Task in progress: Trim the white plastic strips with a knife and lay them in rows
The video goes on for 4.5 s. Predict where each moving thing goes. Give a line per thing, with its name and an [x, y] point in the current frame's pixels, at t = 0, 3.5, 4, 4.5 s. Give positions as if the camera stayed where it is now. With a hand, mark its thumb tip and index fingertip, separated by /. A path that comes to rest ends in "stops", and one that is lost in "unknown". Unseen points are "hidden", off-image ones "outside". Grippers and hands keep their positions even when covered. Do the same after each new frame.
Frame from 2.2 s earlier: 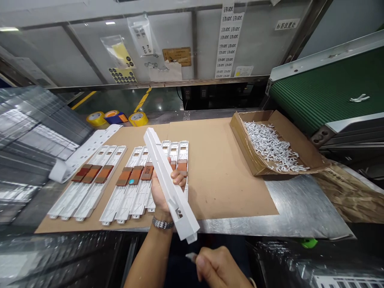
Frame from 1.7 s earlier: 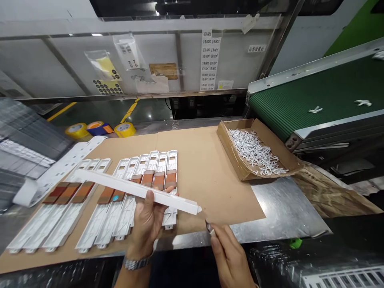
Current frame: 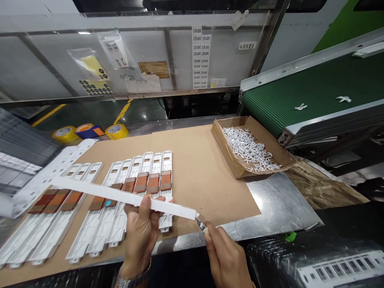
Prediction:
white plastic strip: [128, 198] [163, 187] [154, 188] [137, 192]
small trimming knife: [202, 226] [190, 251] [215, 230] [206, 225]
left hand: [151, 193]/[142, 196] [170, 188]/[170, 182] [168, 190]/[161, 178] [165, 199]/[142, 185]
right hand: [209, 239]/[204, 222] [195, 250]/[204, 266] [216, 230]/[209, 246] [209, 235]/[202, 220]

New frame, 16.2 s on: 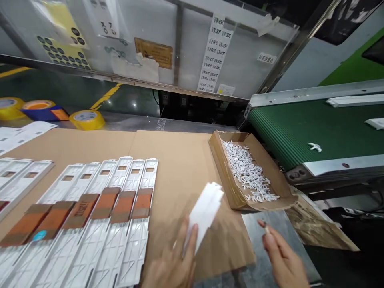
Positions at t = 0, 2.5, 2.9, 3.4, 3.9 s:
white plastic strip: [193, 232] [181, 245] stops
small trimming knife: [264, 226] [190, 225] [190, 220] stops
left hand: [185, 252]/[195, 226] [187, 268]/[182, 244] stops
right hand: [265, 236]/[258, 222] [194, 226]/[196, 228] [194, 219]/[196, 221] stops

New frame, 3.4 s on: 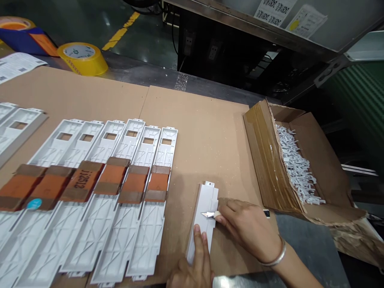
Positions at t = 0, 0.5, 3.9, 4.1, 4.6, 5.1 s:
white plastic strip: [200, 235] [201, 235] outside outside outside hidden
small trimming knife: [216, 215] [215, 216] outside outside outside outside
left hand: [208, 261]/[203, 237] [207, 260]/[203, 237] outside outside outside unknown
right hand: [218, 214]/[223, 218] [217, 215]/[222, 220] outside unknown

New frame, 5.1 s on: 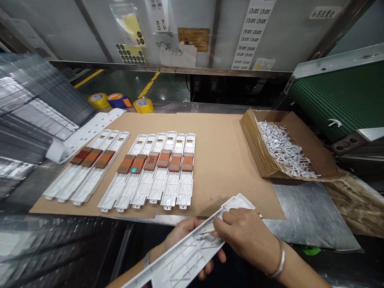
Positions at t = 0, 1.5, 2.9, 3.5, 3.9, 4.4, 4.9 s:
white plastic strip: [191, 252] [170, 222] [89, 195] [110, 190] [104, 192] [94, 193] [92, 188]
orange-brown taped block: [126, 164] [126, 164] [121, 164] [129, 159] [114, 164] [98, 192] [102, 194]
left hand: [209, 223]/[227, 254] [171, 203]/[191, 218] [75, 182]/[101, 182] [96, 174]/[118, 173] [86, 173]/[111, 172] [90, 182]/[101, 175] [87, 197]/[94, 179]
right hand: [215, 226]/[222, 230] [231, 180]/[233, 175] [115, 173]/[119, 162] [122, 161]/[129, 158] [109, 173]/[106, 153] [114, 197]/[79, 176] [90, 174]/[99, 180]

